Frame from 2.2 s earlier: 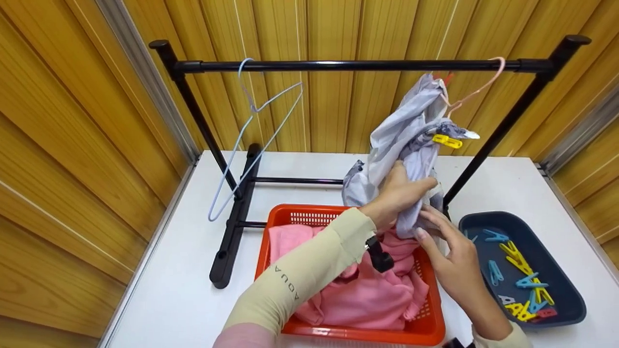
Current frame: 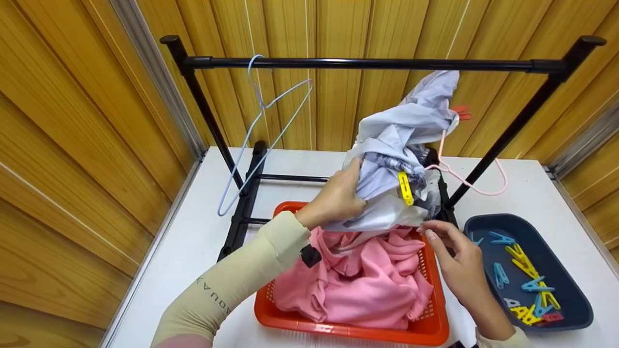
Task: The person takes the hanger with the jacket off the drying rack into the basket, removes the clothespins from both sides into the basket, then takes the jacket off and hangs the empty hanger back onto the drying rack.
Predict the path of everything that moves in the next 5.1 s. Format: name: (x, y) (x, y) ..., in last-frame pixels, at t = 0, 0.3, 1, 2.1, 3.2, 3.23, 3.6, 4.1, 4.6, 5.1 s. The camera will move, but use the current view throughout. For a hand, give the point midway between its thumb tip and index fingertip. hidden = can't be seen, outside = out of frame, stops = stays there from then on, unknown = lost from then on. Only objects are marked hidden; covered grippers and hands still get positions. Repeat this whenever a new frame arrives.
grey and white jacket: (397, 159) (400, 164) (404, 174) (392, 175) (385, 177) (385, 177) (385, 176) (385, 176) (386, 177) (392, 178)
pink wire hanger: (442, 164) (445, 178) (452, 202) (435, 175) (423, 166) (423, 166) (419, 167) (420, 172) (421, 177) (427, 191)
yellow clothespin: (405, 188) (410, 201) (416, 219) (419, 223) (512, 211) (514, 211) (531, 215) (552, 225) hidden hidden
red clothespin: (461, 113) (467, 128) (475, 155) (446, 132) (432, 122) (432, 122) (430, 123) (432, 127) (438, 132) (453, 147)
left hand: (367, 187) (370, 201) (376, 220) (371, 208) (362, 204) (362, 204) (360, 203) (360, 204) (359, 206) (361, 210)
right hand: (431, 231) (428, 232) (421, 239) (429, 246) (506, 225) (508, 225) (527, 226) (550, 232) (551, 232) (535, 226)

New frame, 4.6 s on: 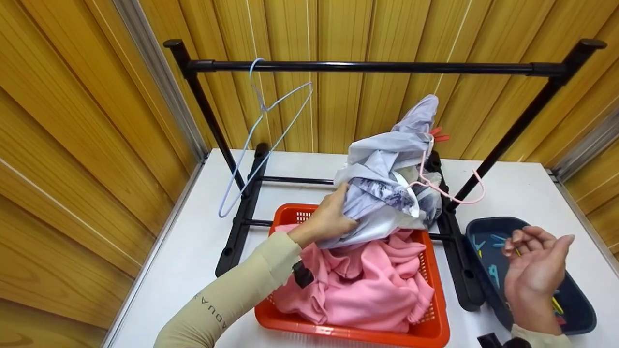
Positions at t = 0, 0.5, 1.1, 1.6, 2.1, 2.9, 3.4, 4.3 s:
grey and white jacket: (387, 180) (392, 180) (409, 187) (417, 196) (415, 195) (407, 190) (400, 188) (391, 185)
pink wire hanger: (422, 180) (427, 194) (436, 231) (437, 253) (436, 252) (435, 238) (432, 224) (427, 202)
red clothespin: (438, 134) (453, 149) (479, 194) (488, 220) (484, 226) (488, 214) (517, 221) (532, 226)
left hand: (360, 208) (362, 212) (365, 226) (368, 232) (367, 231) (362, 228) (359, 222) (357, 214)
right hand: (553, 236) (536, 229) (507, 231) (492, 238) (491, 236) (499, 235) (529, 237) (539, 233)

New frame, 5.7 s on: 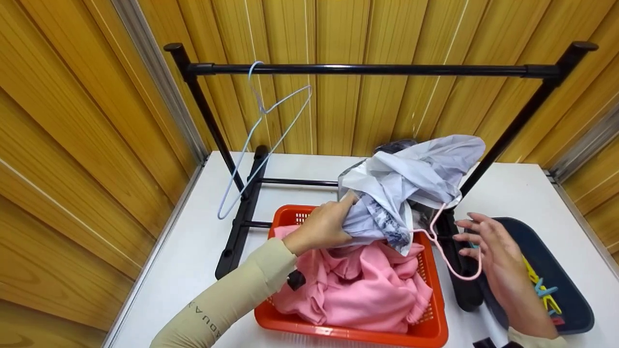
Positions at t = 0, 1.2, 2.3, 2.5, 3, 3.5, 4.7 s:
pink wire hanger: (429, 232) (431, 227) (432, 226) (431, 226) (431, 225) (435, 221) (443, 214)
left hand: (365, 225) (369, 227) (417, 231) (418, 235) (412, 230) (401, 236) (366, 234)
right hand: (478, 224) (448, 254) (458, 263) (458, 262) (458, 260) (461, 257) (476, 246)

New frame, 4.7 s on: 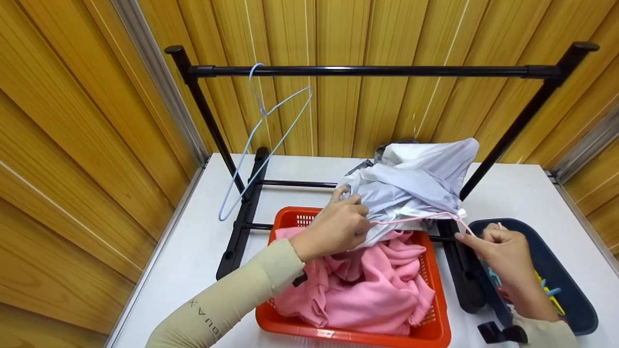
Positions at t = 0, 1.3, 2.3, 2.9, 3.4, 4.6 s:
pink wire hanger: (445, 216) (446, 219) (435, 244) (431, 233) (427, 233) (424, 237)
left hand: (368, 235) (361, 237) (359, 230) (380, 230) (372, 229) (362, 231)
right hand: (478, 247) (495, 246) (502, 260) (485, 260) (477, 259) (458, 218)

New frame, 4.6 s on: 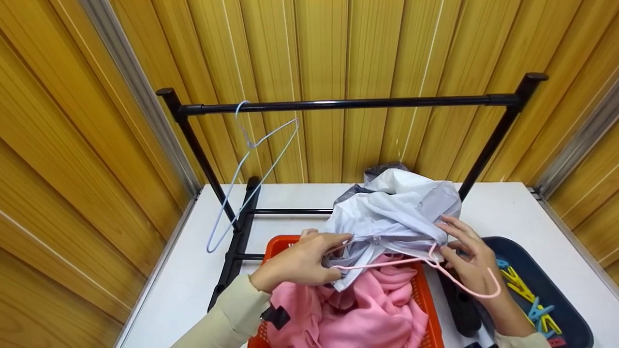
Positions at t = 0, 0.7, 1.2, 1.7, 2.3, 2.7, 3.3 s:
pink wire hanger: (411, 260) (395, 269) (386, 269) (381, 275) (387, 248) (396, 198) (382, 149)
left hand: (351, 256) (335, 264) (319, 265) (311, 266) (324, 255) (344, 237) (361, 216)
right hand: (444, 239) (447, 233) (452, 229) (460, 233) (457, 241) (447, 240) (443, 242)

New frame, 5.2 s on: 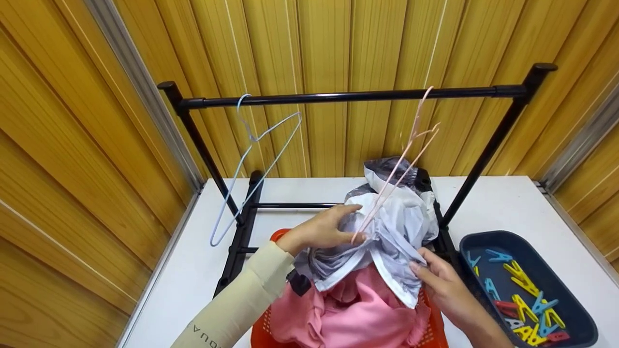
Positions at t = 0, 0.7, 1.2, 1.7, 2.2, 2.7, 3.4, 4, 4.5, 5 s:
grey and white jacket: (382, 230) (378, 240) (378, 242) (379, 250) (371, 259) (360, 262) (360, 268) (366, 249) (373, 258) (368, 288)
left hand: (368, 223) (379, 233) (372, 255) (367, 277) (355, 276) (341, 273) (339, 284) (342, 267) (362, 241) (365, 266)
right hand: (412, 266) (383, 261) unknown

